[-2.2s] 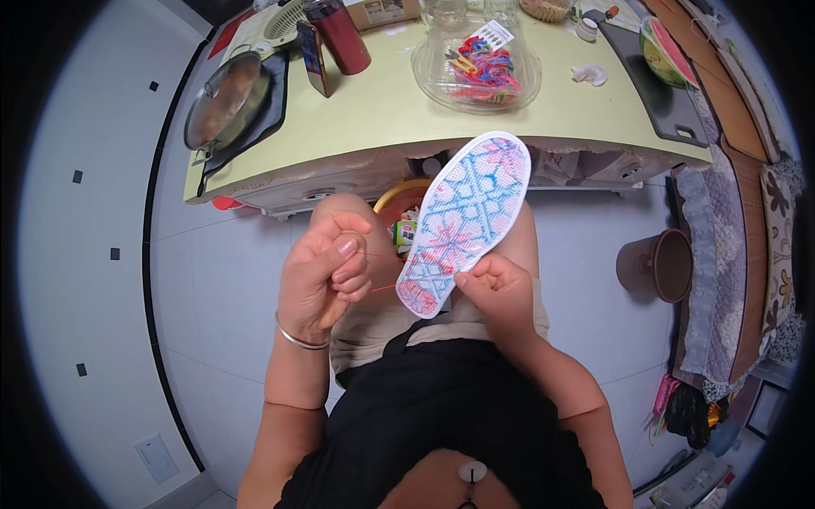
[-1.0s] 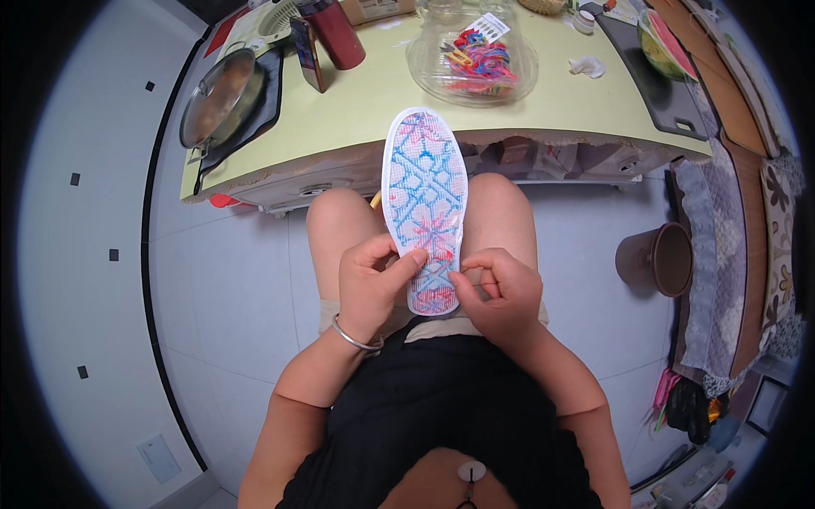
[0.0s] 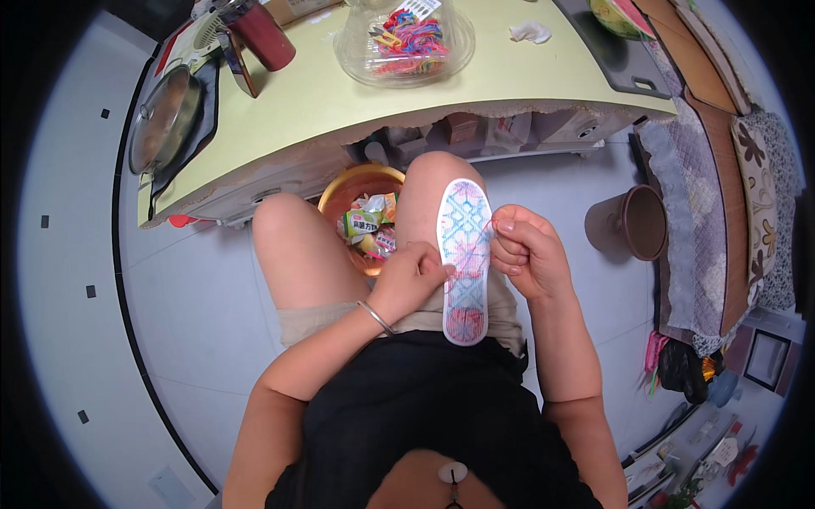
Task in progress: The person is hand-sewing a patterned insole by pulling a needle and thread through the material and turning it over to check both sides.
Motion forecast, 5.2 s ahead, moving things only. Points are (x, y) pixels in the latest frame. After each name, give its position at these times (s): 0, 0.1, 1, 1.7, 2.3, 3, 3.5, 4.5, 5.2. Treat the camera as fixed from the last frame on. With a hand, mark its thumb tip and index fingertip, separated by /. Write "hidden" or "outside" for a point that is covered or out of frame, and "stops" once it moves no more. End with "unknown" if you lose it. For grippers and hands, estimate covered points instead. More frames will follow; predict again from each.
patterned embroidered insole: (466, 258) (467, 256) (471, 239) stops
needle with red thread: (488, 229) (486, 234) (456, 252) (446, 251) (440, 255) (440, 256) (440, 257) (442, 260) (437, 264)
left hand: (444, 273)/(443, 262) (436, 252)/(434, 234) (449, 253)/(455, 246) (437, 258)/(441, 249) (436, 261)/(436, 253) (431, 260)/(434, 253) (432, 262)/(434, 253) (434, 262)/(433, 253) (432, 269)/(431, 261)
right hand: (503, 222)/(503, 226) (499, 225)/(498, 231) (462, 259)/(461, 254) (456, 253)/(456, 252) (449, 264)/(450, 258) (447, 262)/(454, 258) (444, 262)/(452, 259) stops

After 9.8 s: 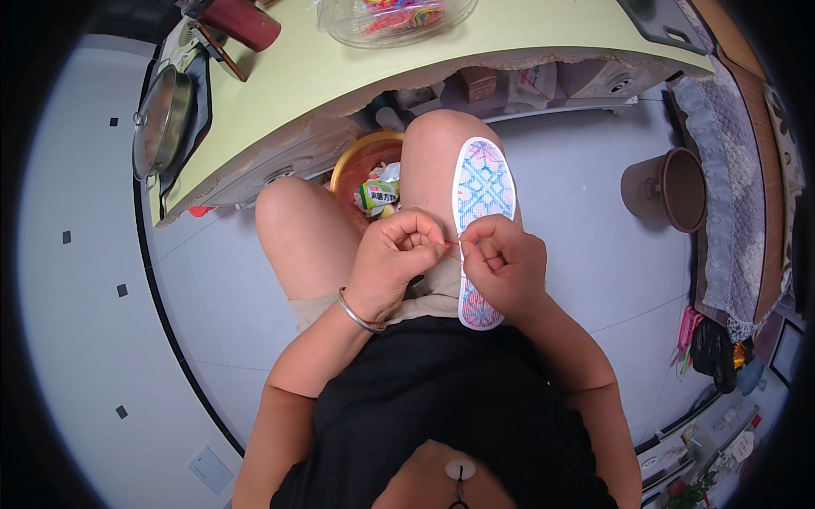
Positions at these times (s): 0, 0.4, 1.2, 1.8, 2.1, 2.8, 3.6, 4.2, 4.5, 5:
patterned embroidered insole: (483, 218) (483, 218) (483, 218) (483, 218) (483, 218) (483, 218) (483, 218) (483, 218) (483, 218) (479, 237)
needle with red thread: (453, 243) (451, 241) (444, 239) (445, 234) (451, 234) (449, 227) (448, 238) (453, 237) (475, 227) (467, 236)
left hand: (440, 251)/(440, 243) (438, 248)/(437, 242) (432, 244)/(429, 243) (431, 235)/(432, 237) (437, 239)/(439, 238) (411, 229)/(421, 209) (417, 213)/(422, 217) (453, 244)/(455, 200) (427, 238)/(435, 234) (316, 162)/(293, 133)
right hand: (467, 246)/(470, 242) (465, 245)/(472, 241) (457, 242)/(455, 235) (464, 236)/(466, 237) (466, 232)/(466, 228) (473, 224)/(470, 231) (472, 238)/(468, 238) (465, 238)/(463, 236) (514, 215)/(510, 212) (514, 208)/(516, 208)

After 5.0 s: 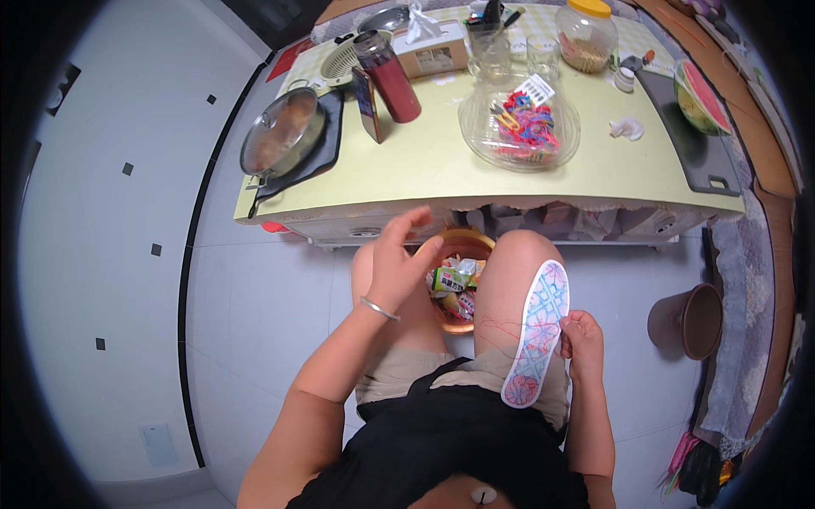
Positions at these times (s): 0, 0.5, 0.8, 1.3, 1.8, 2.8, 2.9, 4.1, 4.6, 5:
patterned embroidered insole: (539, 333) (525, 328) (523, 301) (515, 271) (437, 273) (401, 255) (411, 260) (458, 294) stops
needle with red thread: (522, 333) (513, 327) (513, 313) (512, 284) (578, 304) (541, 309) (529, 311) (452, 320) stops
left hand: (437, 241)/(425, 211) (398, 152)/(364, 135) (458, 228)/(453, 222) (501, 339)/(485, 280) (438, 308)/(457, 288) (391, 295)/(401, 283) (400, 300)/(410, 287) (439, 328)/(447, 325) (440, 328)/(448, 326) (442, 328)/(441, 325)
right hand: (564, 319)/(565, 320) (549, 316)/(552, 322) (547, 299)/(547, 304) (537, 280)/(535, 286) (667, 304)/(663, 290) (631, 289)/(631, 269) (593, 296)/(594, 276) (460, 334)/(460, 325) stops

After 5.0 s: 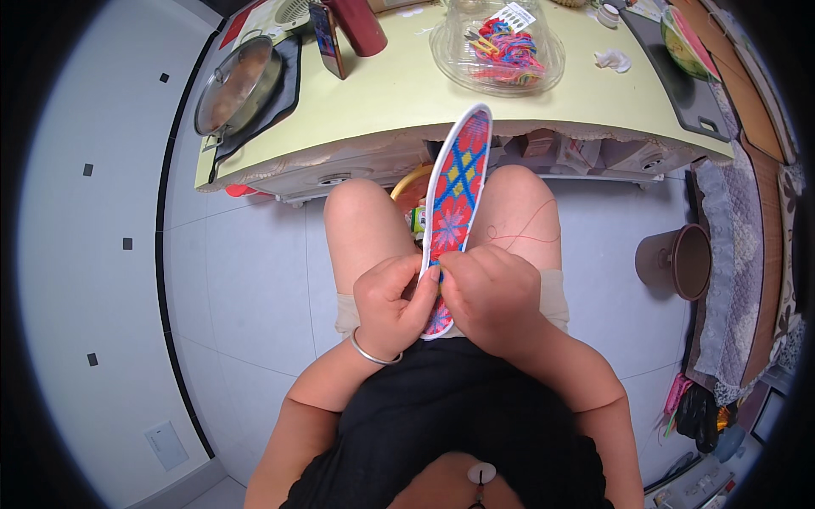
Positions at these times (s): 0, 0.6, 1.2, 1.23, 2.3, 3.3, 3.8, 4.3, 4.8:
patterned embroidered insole: (453, 218) (466, 211) (483, 231) (495, 241) (241, 215) (377, 177) (418, 189) (416, 188) (438, 192)
needle with red thread: (443, 260) (448, 262) hidden hidden hidden (473, 227) (441, 254) (448, 243) (450, 242)
left hand: (433, 269)/(431, 266) (439, 276)/(443, 268) (422, 265)/(426, 262) (429, 269)/(433, 267) (252, 239)/(262, 233) (367, 214)/(372, 212) (397, 225)/(401, 224) (408, 228)/(407, 225) (429, 246)/(425, 240)
right hand: (455, 274)/(453, 266) (452, 273)/(454, 269) (495, 232)/(492, 216) (491, 232)/(486, 213) (685, 225)/(689, 231) (486, 227)/(482, 216) (441, 257)/(447, 265) (458, 250)/(459, 242) (457, 248)/(461, 241)

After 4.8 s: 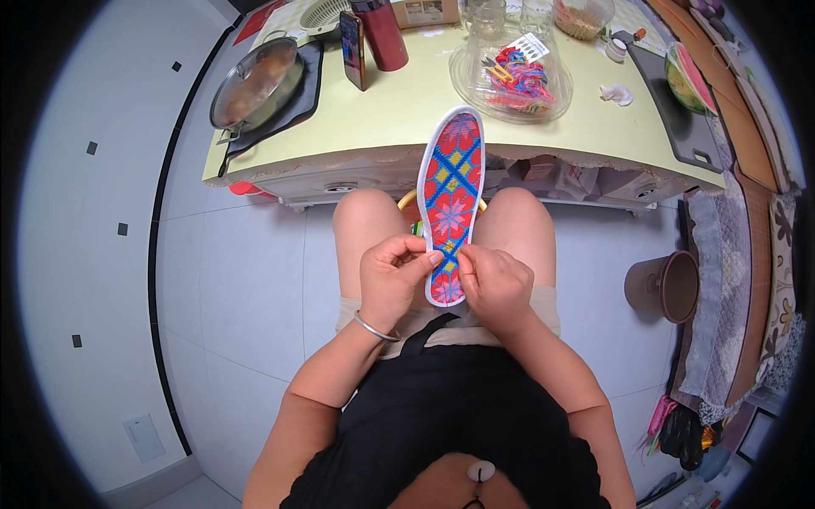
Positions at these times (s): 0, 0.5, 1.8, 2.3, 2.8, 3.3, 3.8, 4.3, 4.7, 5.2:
patterned embroidered insole: (451, 206) (462, 218) (253, 199) (383, 201) (385, 211) (392, 213) (462, 223) (479, 227) (488, 217) (262, 197)
needle with red thread: (458, 253) (462, 259) hidden (502, 240) (415, 243) (423, 244) (435, 249) (447, 254) (456, 257) hidden
left hand: (438, 256)/(435, 250) (435, 250)/(436, 246) (263, 222)/(266, 221) (382, 218)/(417, 232) (385, 207)/(418, 251) (404, 232)/(421, 263) (434, 251)/(447, 253) (448, 263)/(452, 254) (454, 263)/(455, 256) (252, 230)/(249, 228)
right hand: (463, 259)/(468, 253) (464, 270)/(466, 269) (710, 311)/(710, 307) (517, 237)/(515, 232) (438, 256)/(436, 250) (446, 254)/(445, 253) (461, 252)/(453, 240) (507, 233)/(511, 219) (466, 261)/(467, 253) (757, 285)/(757, 290)

